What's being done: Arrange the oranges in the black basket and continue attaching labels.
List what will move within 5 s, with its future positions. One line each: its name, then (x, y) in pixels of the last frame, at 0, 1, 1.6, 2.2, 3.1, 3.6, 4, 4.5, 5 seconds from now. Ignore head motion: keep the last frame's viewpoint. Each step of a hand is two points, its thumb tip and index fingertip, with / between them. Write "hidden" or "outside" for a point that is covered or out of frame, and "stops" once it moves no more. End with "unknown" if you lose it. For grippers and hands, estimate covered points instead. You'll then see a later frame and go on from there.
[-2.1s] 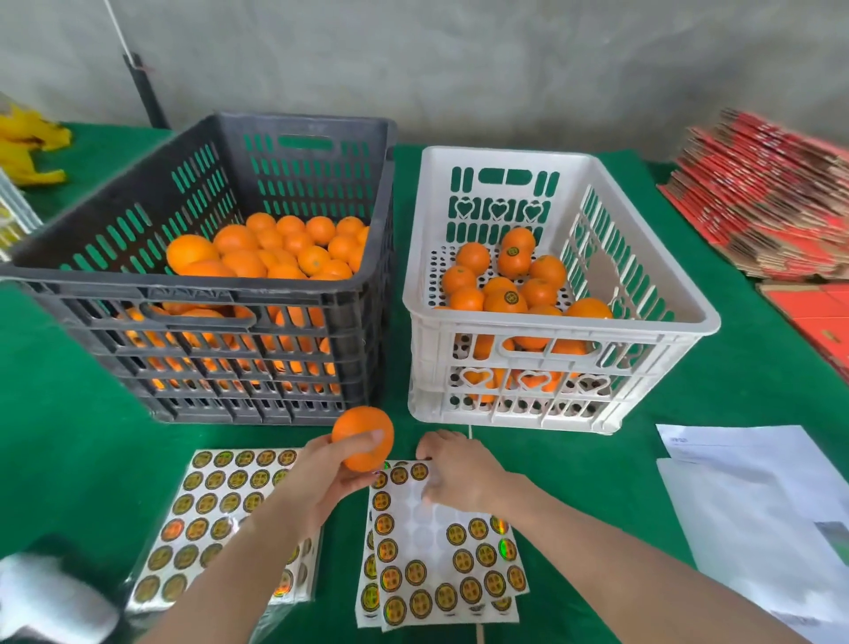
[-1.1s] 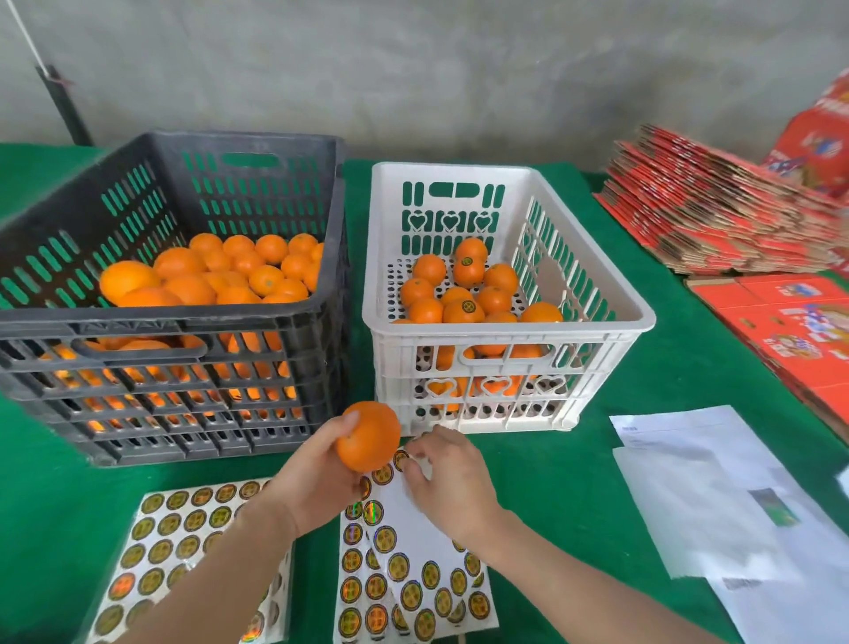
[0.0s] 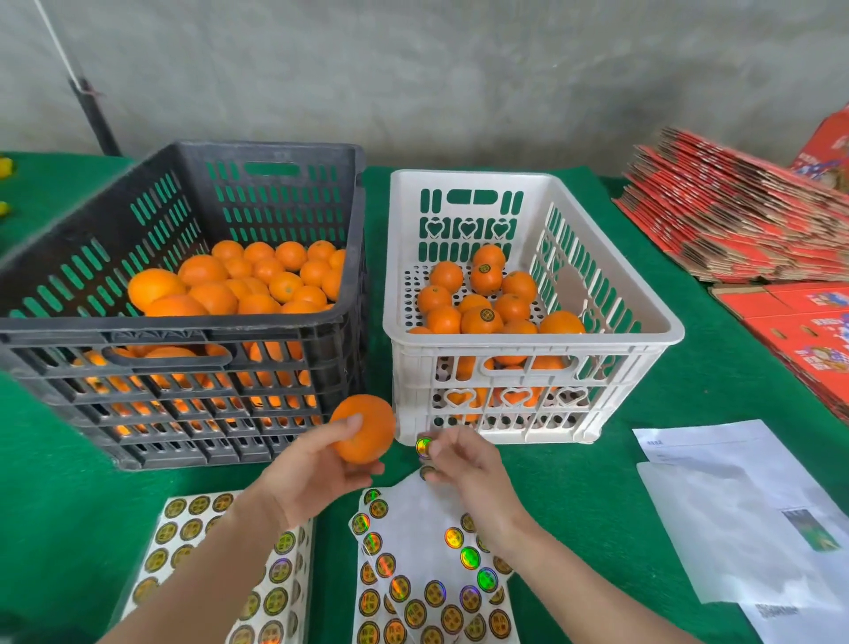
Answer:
orange: (362, 428) (388, 425) (445, 281) hidden hidden hidden hidden hidden hidden
orange: hidden hidden hidden hidden (234, 286) (384, 377) (429, 454) (355, 469) (425, 456)
partly used sticker sheet: (424, 547) (428, 525) (428, 525) (428, 525) (428, 525) (428, 525) (428, 525) (423, 549) (424, 546)
round holographic sticker: (424, 445) (403, 433) (455, 270) hidden hidden hidden hidden hidden hidden
left hand: (366, 439)/(385, 422) (394, 431)/(404, 375) (308, 259)/(305, 256) (186, 262)/(204, 255) (152, 257)/(164, 236) (287, 300)/(295, 288) (421, 417)/(441, 451) (378, 471)/(363, 455) (450, 467)/(448, 455)
right hand: (426, 450)/(425, 461) (397, 423)/(421, 381) (439, 309)/(436, 264) (395, 195)/(394, 184) (237, 303)/(214, 272) (402, 361)/(369, 358) (440, 478)/(424, 423) (444, 474)/(473, 491) (448, 467)/(462, 466)

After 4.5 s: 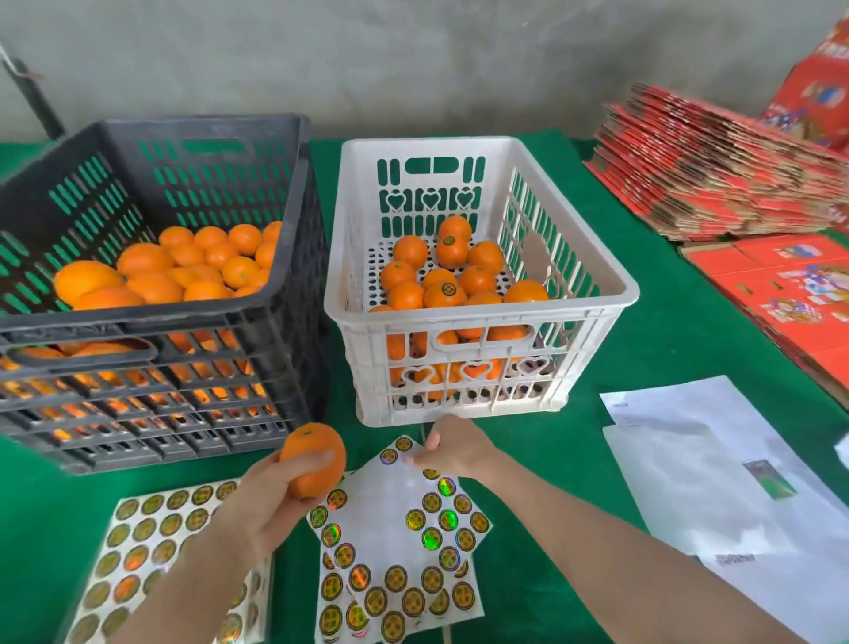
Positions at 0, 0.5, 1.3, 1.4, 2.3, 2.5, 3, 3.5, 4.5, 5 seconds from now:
orange: (313, 459) (375, 444) (362, 448) (362, 454) (350, 425) (344, 434) (357, 262) (411, 297) hidden hidden
partly used sticker sheet: (395, 531) (392, 529) (355, 540) (362, 544) (358, 524) stops
round holographic sticker: hidden hidden (418, 476) (427, 467) (376, 423) (369, 437) (393, 280) (408, 289) hidden hidden
left hand: (334, 460)/(324, 443) (397, 452)/(404, 439) (385, 457)/(388, 447) (386, 469)/(392, 427) (356, 415)/(393, 391) (350, 433)/(385, 400) (299, 218)/(320, 239) (196, 251)/(191, 245) (13, 263)/(22, 221) (6, 246)/(11, 218)
right hand: (410, 457)/(438, 471) (407, 450)/(421, 448) (416, 475)/(417, 469) (424, 467)/(423, 460) (375, 416)/(365, 409) (363, 427)/(374, 354) (333, 318)/(360, 224) (425, 314)/(407, 281) unknown

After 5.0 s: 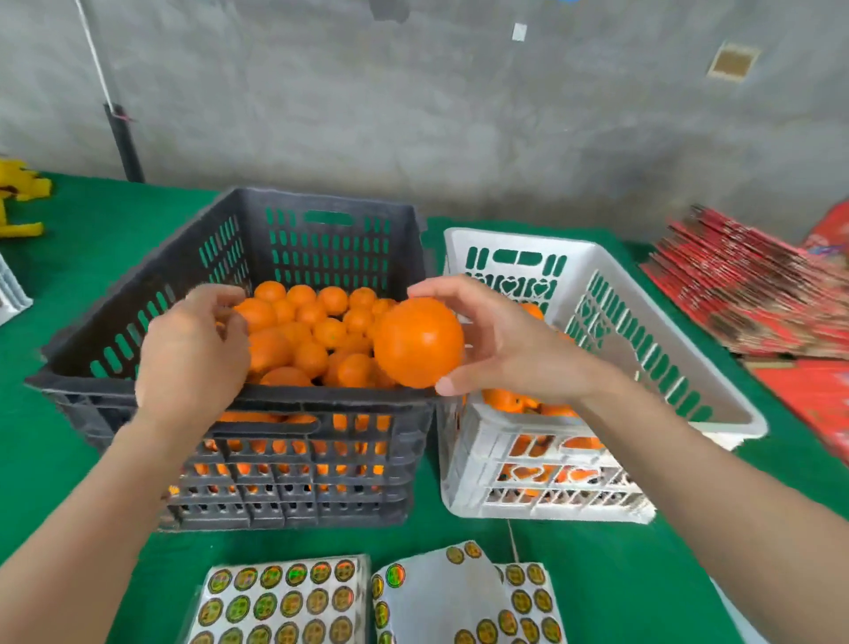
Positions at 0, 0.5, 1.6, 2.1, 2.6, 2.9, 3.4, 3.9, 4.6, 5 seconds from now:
orange: (418, 341) (546, 535) (441, 578) (469, 570) (500, 553) (498, 558) (499, 564) (496, 580) (470, 573) (513, 570)
partly used sticker sheet: (444, 608) (444, 608) (465, 634) (549, 569) (503, 602) (510, 603) (502, 606) (520, 616) (484, 619) (484, 619)
round holographic sticker: hidden hidden hidden hidden (547, 610) (545, 610) (534, 611) (594, 487) (551, 556) (553, 590)
left hand: (228, 314)/(232, 289) (491, 475)/(522, 467) (473, 590)/(443, 556) (479, 570)/(479, 559) (512, 550)/(510, 522) (518, 556)/(502, 524) (508, 557)/(519, 547) (516, 584)/(498, 548) (503, 606)/(468, 542) (509, 532)/(518, 536)
right hand: (428, 392)/(405, 295) (566, 527)/(510, 508) (492, 543)/(512, 552) (572, 520)/(542, 504) (554, 530)/(558, 517) (535, 594)/(527, 561) (542, 603)/(541, 602) (556, 564)/(592, 485) (548, 556)/(556, 559) (541, 571)/(555, 586)

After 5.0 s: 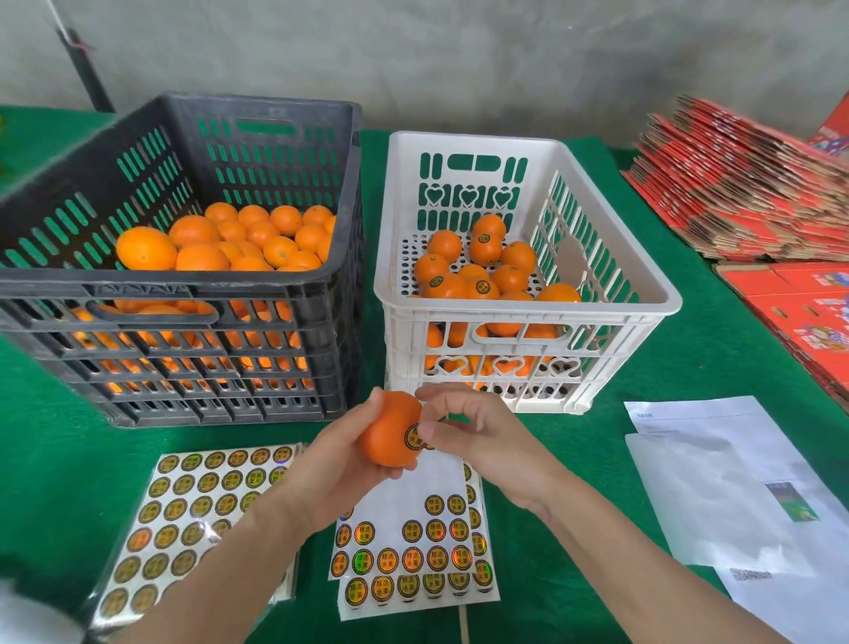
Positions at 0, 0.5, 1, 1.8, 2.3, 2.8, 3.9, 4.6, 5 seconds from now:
orange: (393, 429) (393, 430) (428, 286) (454, 255) stops
orange: hidden hidden hidden hidden hidden (251, 257) (346, 409) (411, 436) (390, 408)
partly used sticker sheet: (405, 507) (405, 507) (405, 507) (405, 507) (405, 507) (405, 507) (403, 507) (401, 495) (391, 488)
round holographic sticker: (415, 437) (409, 434) (453, 307) hidden hidden hidden hidden hidden hidden
left hand: (385, 394)/(412, 406) (399, 397)/(413, 408) (373, 216)/(394, 266) (254, 221)/(259, 203) (156, 226)/(156, 216) (166, 222)/(159, 209) (378, 462)/(349, 397) (427, 463)/(426, 435) (405, 419)/(400, 424)
right hand: (410, 425)/(412, 432) (398, 427)/(406, 417) (399, 336)/(421, 240) (462, 248)/(471, 205) (268, 246)/(280, 232) (249, 269)/(247, 245) (444, 430)/(467, 442) (420, 415)/(422, 400) (437, 463)/(429, 441)

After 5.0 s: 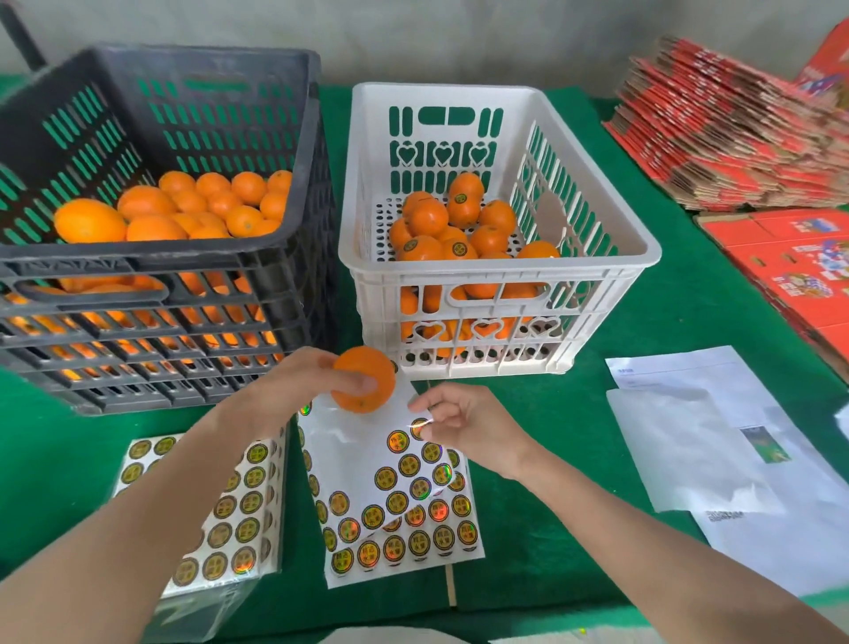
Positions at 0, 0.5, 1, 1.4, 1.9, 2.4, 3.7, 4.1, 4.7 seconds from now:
orange: (362, 378) (371, 381) (381, 399) (394, 391) (390, 401) (389, 403) hidden hidden hidden
orange: (90, 223) (90, 223) (90, 223) (90, 223) (90, 223) (90, 223) (90, 223) (90, 223) (113, 112)
partly used sticker sheet: (371, 458) (372, 461) (365, 474) (367, 448) stops
round holographic sticker: (421, 429) (421, 433) (428, 454) (440, 402) (407, 405) (397, 407) hidden hidden hidden
left hand: (376, 389)/(376, 394) (392, 380)/(381, 399) (404, 410)/(372, 408) (408, 437)/(411, 372) (392, 372)/(412, 378) (388, 370)/(409, 378) (163, 192)/(183, 175) (136, 189)/(111, 219) (71, 164)/(70, 206)
right hand: (416, 431)/(406, 410) (419, 434)/(409, 413) (424, 461)/(423, 459) (439, 407)/(439, 398) (407, 399)/(402, 394) (420, 368)/(410, 365) (364, 118)/(360, 103) (86, 185)/(76, 165) (75, 137)/(38, 58)

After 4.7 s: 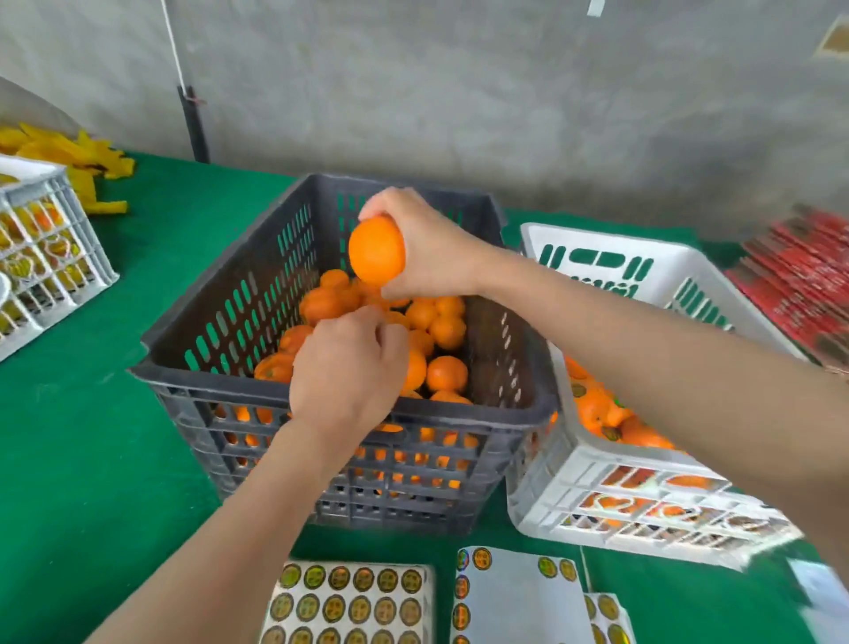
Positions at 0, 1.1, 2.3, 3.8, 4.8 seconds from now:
orange: (378, 250) (467, 586) (543, 546) (575, 538) (594, 549)
partly used sticker sheet: (520, 604) outside outside outside outside
round holographic sticker: hidden hidden outside (722, 618) (709, 617)
left hand: (381, 315)/(378, 358) (541, 625)/(483, 579) (624, 570)/(583, 555) (667, 596)/(617, 535) (669, 570)/(658, 536)
right hand: (375, 284)/(365, 218) (574, 586)/(625, 634) outside (704, 606)/(731, 612) (682, 593)/(712, 588)

